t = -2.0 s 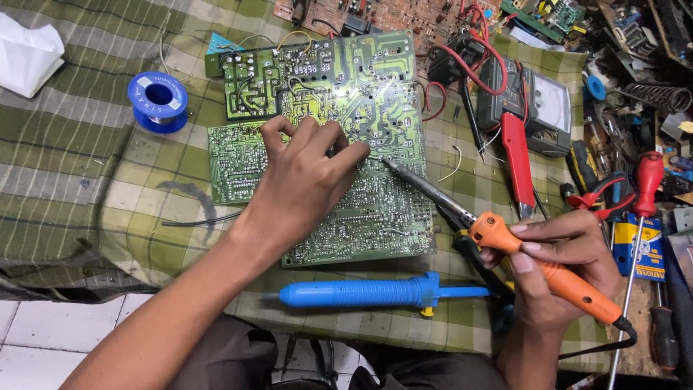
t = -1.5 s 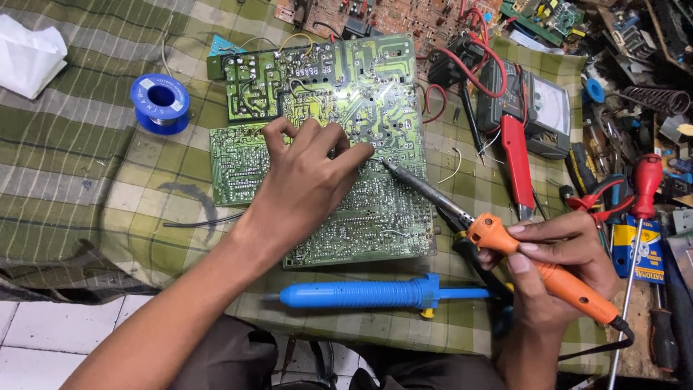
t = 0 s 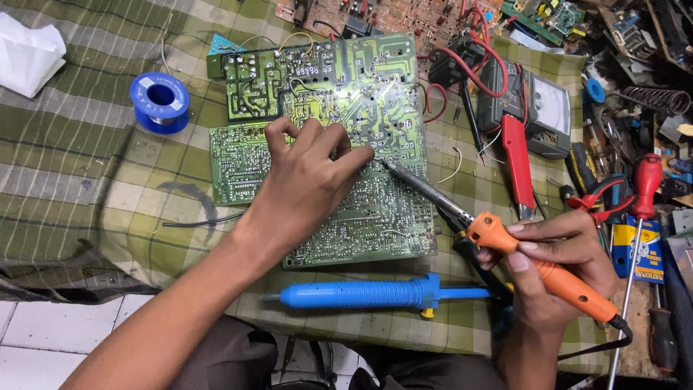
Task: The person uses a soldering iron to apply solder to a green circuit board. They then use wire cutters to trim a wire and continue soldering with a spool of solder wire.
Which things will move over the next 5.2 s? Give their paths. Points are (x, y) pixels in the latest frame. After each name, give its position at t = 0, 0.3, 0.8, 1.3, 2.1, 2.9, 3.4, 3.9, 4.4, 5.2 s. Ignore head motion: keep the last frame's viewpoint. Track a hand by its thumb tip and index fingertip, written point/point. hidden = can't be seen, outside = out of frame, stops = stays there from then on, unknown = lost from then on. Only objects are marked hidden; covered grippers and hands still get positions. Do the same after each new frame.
right hand: (514, 250)/(527, 252) (516, 249)/(528, 252) (523, 249)/(538, 251) (518, 251)/(531, 252) (521, 249)/(536, 250) (517, 249)/(530, 254) (529, 252)/(541, 252) (530, 251)/(542, 253) (518, 252)/(528, 251) (515, 249)/(527, 253)

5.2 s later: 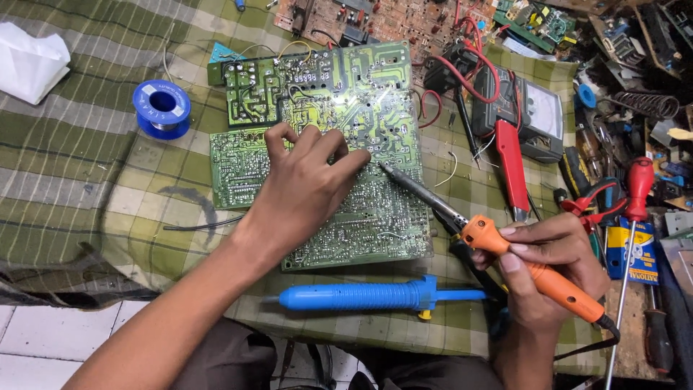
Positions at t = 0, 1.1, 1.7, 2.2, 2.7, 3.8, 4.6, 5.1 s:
left hand: (354, 173)/(364, 158) (348, 173)/(360, 158) (349, 172)/(359, 162) (355, 168)/(361, 154) (351, 168)/(362, 150) (353, 165)/(365, 140) (358, 162)/(365, 133) (361, 165)/(366, 132)
right hand: (507, 249)/(519, 253) (512, 251)/(526, 249) (515, 249)/(530, 251) (520, 250)/(532, 252) (524, 251)/(536, 251) (517, 253)/(527, 251) (511, 252)/(526, 250) (511, 253)/(526, 251)

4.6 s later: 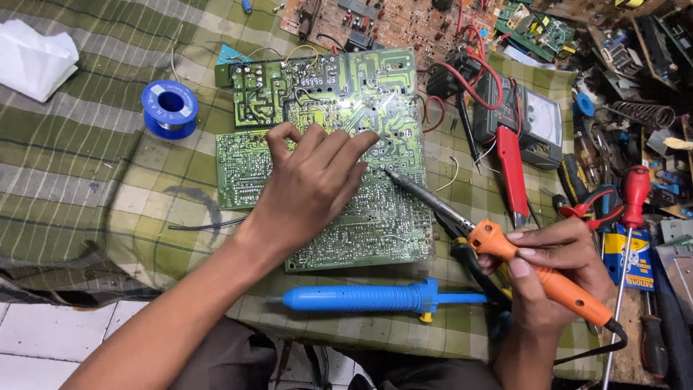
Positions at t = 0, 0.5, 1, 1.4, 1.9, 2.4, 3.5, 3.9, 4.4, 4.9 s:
left hand: (364, 165)/(373, 137) (368, 168)/(374, 136) (365, 171)/(367, 160) (366, 172)/(368, 161) (366, 171)/(368, 163) (371, 170)/(371, 158) (374, 165)/(378, 152) (375, 163)/(381, 153) (375, 161)/(391, 151) (376, 166)/(390, 153)

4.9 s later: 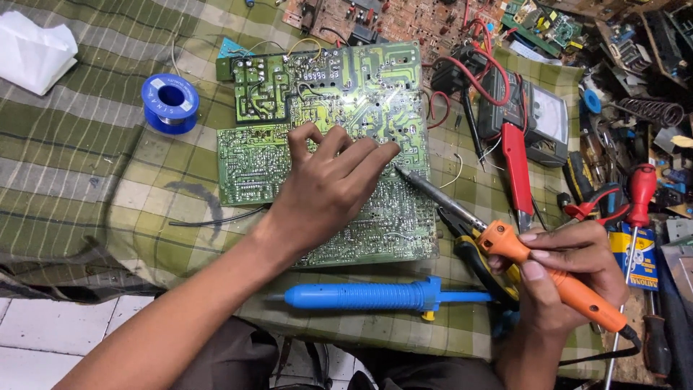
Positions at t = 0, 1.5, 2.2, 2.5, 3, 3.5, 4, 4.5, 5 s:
orange soldering iron: (510, 245) (512, 243) (511, 245) (535, 244) (543, 247) (557, 257) (628, 283) outside outside
short thin wire piece: hidden (388, 168) (389, 169) (383, 176) (383, 176) (383, 176) (386, 182) hidden hidden
left hand: (380, 163)/(395, 150) (370, 178)/(376, 172) (373, 184)/(378, 175) (388, 220)/(373, 178) (369, 198)/(361, 177) (388, 198)/(377, 178) (380, 200)/(375, 185) (394, 215)/(382, 211) (386, 216)/(380, 211)
right hand: (530, 260)/(544, 259) (532, 257)/(546, 260) (529, 258)/(542, 261) (558, 260)/(568, 263) (569, 265)/(578, 268) (586, 273)/(591, 277) (669, 316)/(672, 317) outside outside

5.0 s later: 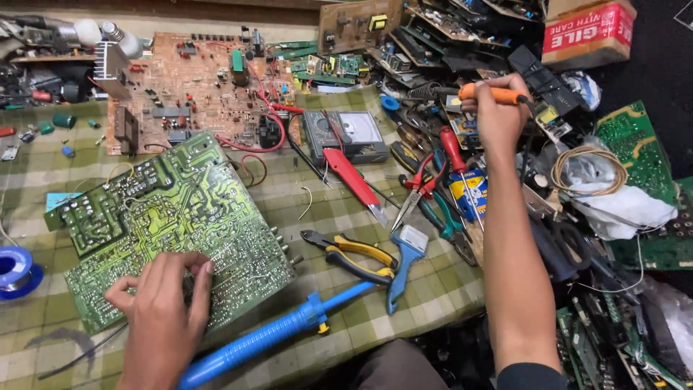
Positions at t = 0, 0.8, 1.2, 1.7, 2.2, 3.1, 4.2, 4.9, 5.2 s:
orange soldering iron: (476, 92) (434, 93) stops
yellow and black wire cutters: (339, 248) (342, 246) (371, 195) (276, 263) (280, 271) (286, 272) (324, 233) (297, 277) (294, 288)
left hand: (211, 271)/(207, 269) (215, 293)/(220, 288) (178, 288)/(191, 278) (128, 317)/(143, 311) (119, 324)/(138, 318) (122, 319)/(137, 316) (131, 320)/(149, 312) (149, 330)/(168, 317) (159, 326)/(173, 311)
right hand: (480, 84)/(485, 88) (332, 270)/(354, 248) (364, 214)/(362, 219) (225, 318)/(250, 299) (214, 318)/(240, 302) (226, 310)/(245, 295) (248, 274)/(255, 256) (226, 303)/(230, 273) (214, 315)/(222, 290)

